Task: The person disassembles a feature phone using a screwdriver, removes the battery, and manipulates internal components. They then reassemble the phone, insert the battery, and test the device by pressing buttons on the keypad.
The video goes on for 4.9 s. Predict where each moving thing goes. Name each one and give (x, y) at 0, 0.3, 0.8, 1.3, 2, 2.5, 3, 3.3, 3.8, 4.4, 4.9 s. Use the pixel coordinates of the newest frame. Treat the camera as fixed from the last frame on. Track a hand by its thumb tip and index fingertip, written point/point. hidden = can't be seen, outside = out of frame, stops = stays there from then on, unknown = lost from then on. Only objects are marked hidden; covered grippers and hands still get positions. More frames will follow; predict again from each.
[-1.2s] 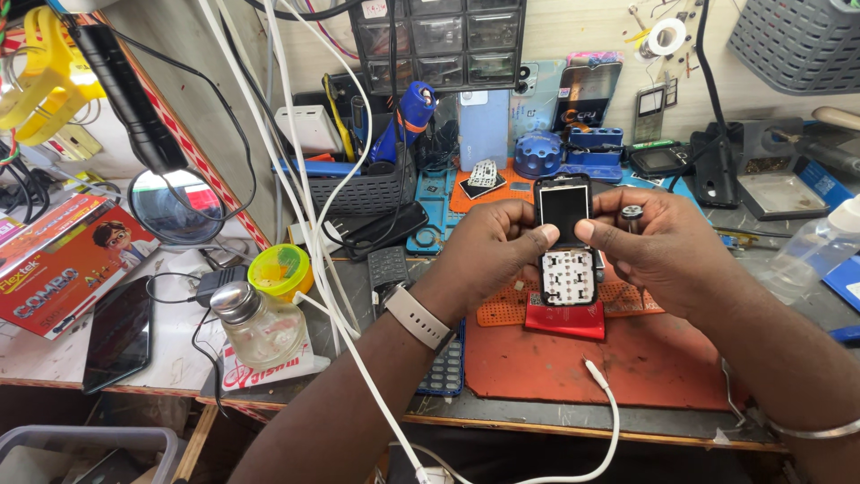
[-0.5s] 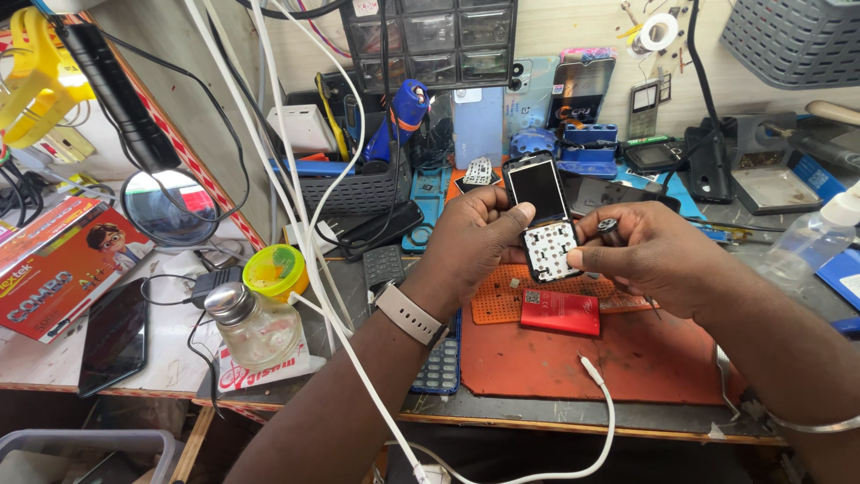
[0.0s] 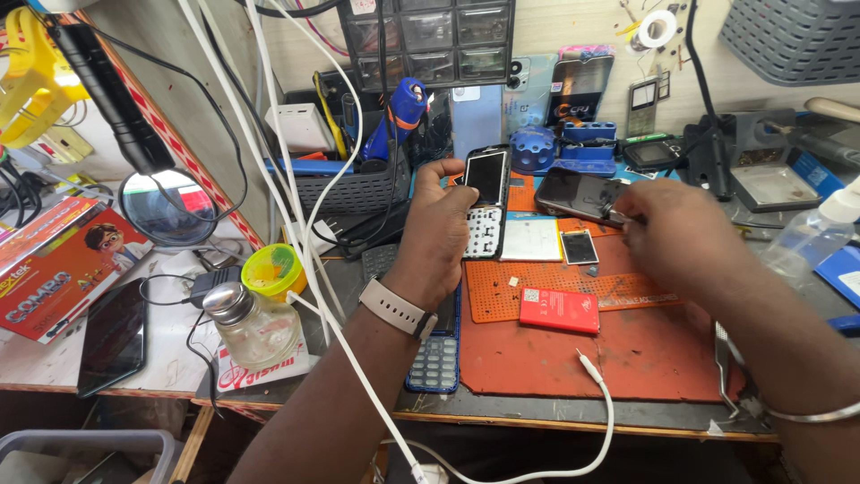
black feature phone body with exposed white keypad: (485, 204) (491, 207) (495, 206) (531, 226) (534, 230) (538, 233) (515, 219) (538, 205) (543, 208) (545, 215) (539, 223)
red phone battery: (559, 311) (553, 311) (594, 232) (582, 227) (558, 235) (544, 242) (520, 223) hidden hidden hidden hidden
left hand: (472, 195)/(464, 169) (500, 186)/(489, 178) (490, 177)/(520, 180) (511, 196)/(544, 187) (517, 197)/(542, 190) (525, 200)/(551, 198) (488, 181)/(519, 191) (536, 221)/(511, 191) (544, 231)/(539, 207) (550, 217)/(539, 215) (540, 214)/(532, 222)
right hand: (625, 223)/(619, 206) (555, 337)/(549, 279) (590, 225)/(571, 201) (594, 227)/(617, 190) (589, 249)/(582, 229) (563, 248)/(575, 212) (512, 303)/(525, 219) (550, 252)/(539, 216) (554, 242)/(546, 230) (563, 241)/(551, 241) (560, 245)/(548, 244)

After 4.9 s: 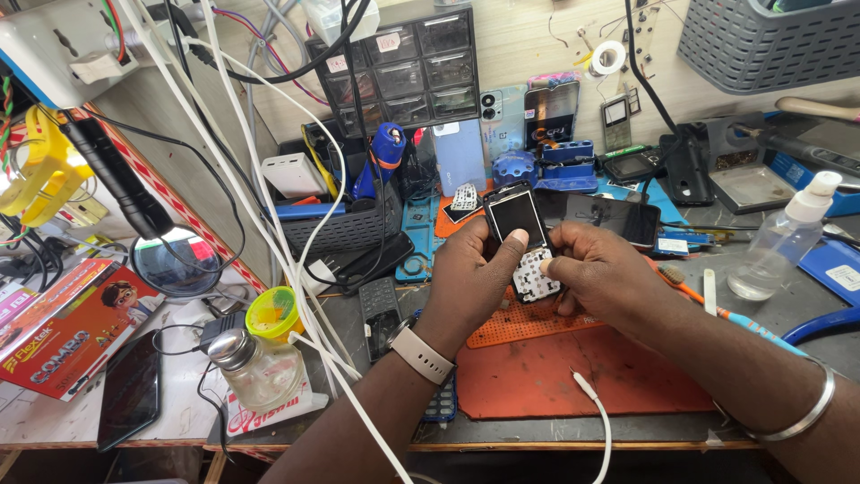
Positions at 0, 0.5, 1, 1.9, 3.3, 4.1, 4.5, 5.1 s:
black feature phone body with exposed white keypad: (521, 243) (534, 230) (535, 231) (534, 228) (425, 207) (422, 227) (489, 250) (504, 243)
blue phone front cover with keypad: (442, 401) (442, 401) (442, 401) (442, 401) (442, 401) (436, 347) (565, 163) (509, 239)
left hand: (520, 236)/(515, 243) (539, 268)/(527, 255) (539, 268)/(526, 257) (540, 264)/(531, 250) (404, 168)/(422, 178) (408, 188)/(419, 191) (442, 203)/(471, 208) (456, 197)/(494, 209)
right hand: (543, 263)/(533, 263) (556, 252)/(543, 252) (558, 253)/(548, 258) (554, 252)/(543, 252) (515, 353)/(515, 296) (527, 379)/(483, 343) (626, 174)/(625, 136) (544, 259)/(542, 233)

